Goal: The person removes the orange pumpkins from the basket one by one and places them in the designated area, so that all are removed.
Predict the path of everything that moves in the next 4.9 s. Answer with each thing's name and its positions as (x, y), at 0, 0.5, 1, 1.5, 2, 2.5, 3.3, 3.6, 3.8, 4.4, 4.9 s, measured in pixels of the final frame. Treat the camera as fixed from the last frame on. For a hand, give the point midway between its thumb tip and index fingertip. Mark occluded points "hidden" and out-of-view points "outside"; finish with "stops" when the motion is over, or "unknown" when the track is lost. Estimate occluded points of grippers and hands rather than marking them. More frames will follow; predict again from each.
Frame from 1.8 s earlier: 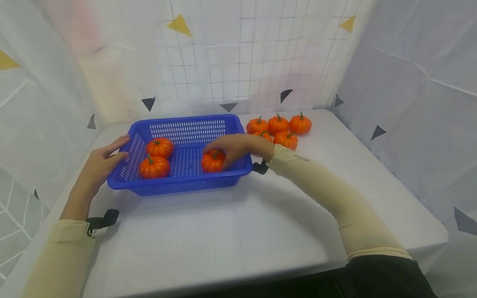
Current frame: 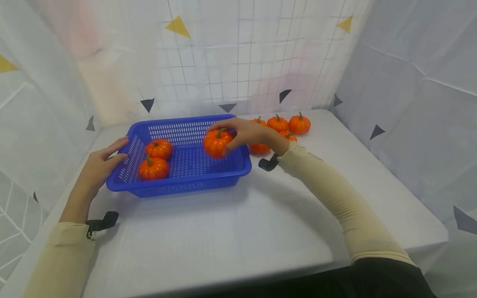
small orange pumpkin: (218, 144) (226, 139) (240, 133) (257, 128) (274, 125) (289, 127) (306, 128) (308, 130) (309, 132) (308, 136) (308, 138)
right hand: (219, 143) (226, 139) (241, 132) (257, 127) (275, 125) (291, 125) (307, 125) (310, 127) (311, 128) (312, 131) (311, 133)

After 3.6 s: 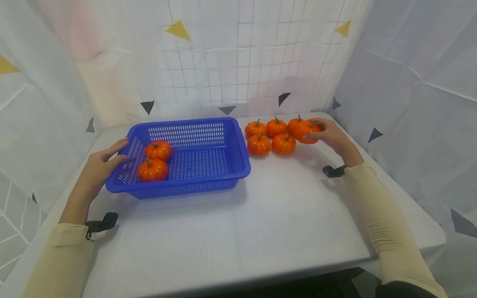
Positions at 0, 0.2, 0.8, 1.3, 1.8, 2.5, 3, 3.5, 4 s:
small orange pumpkin: (307, 132) (308, 135) (307, 138) (307, 140) stops
right hand: (309, 129) (310, 130) (311, 133) (310, 136) (309, 137) (311, 132) (307, 118) (288, 110) (269, 105)

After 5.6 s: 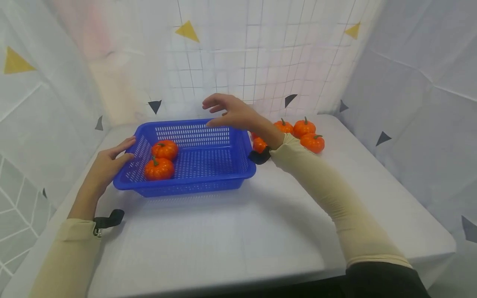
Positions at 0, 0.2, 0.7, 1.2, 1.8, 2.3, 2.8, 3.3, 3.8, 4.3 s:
small orange pumpkin: (160, 170) (160, 170) (160, 170) (160, 170) (160, 170) (160, 170) (162, 173) (162, 175) (166, 168) (166, 161)
right hand: (208, 116) (202, 119) (187, 131) (167, 148) (162, 162) (160, 166) (164, 172) (159, 176) (164, 167) (165, 160)

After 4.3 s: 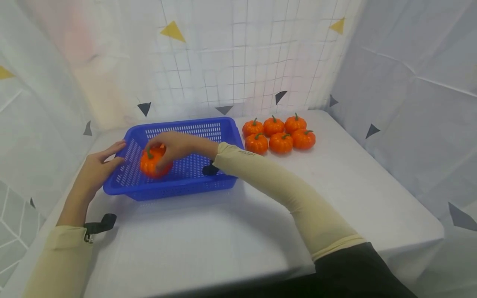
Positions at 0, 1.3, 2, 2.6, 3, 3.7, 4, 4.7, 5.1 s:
small orange pumpkin: (156, 163) (175, 139) (195, 139) (214, 134) (225, 136) (243, 135) (252, 137) (260, 142) (261, 153)
right hand: (155, 162) (175, 137) (196, 135) (216, 130) (227, 131) (246, 131) (254, 132) (264, 138) (265, 150)

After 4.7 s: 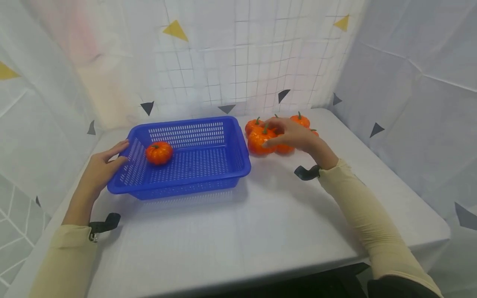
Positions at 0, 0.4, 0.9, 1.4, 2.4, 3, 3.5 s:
small orange pumpkin: (262, 142) (264, 152) (263, 161) stops
right hand: (266, 137) (268, 149) (265, 157) (266, 160) (268, 158) (264, 131) (226, 122)

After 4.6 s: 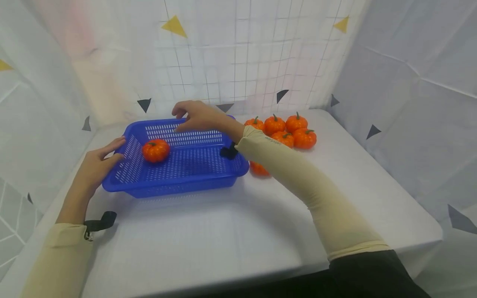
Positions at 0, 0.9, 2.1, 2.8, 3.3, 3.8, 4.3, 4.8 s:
small orange pumpkin: (156, 151) (156, 151) (156, 153) (155, 156) (158, 157) (159, 152) (160, 148) (163, 136)
right hand: (178, 124) (165, 140) (163, 150) (159, 154) (160, 152) (163, 151) (161, 145) (164, 134)

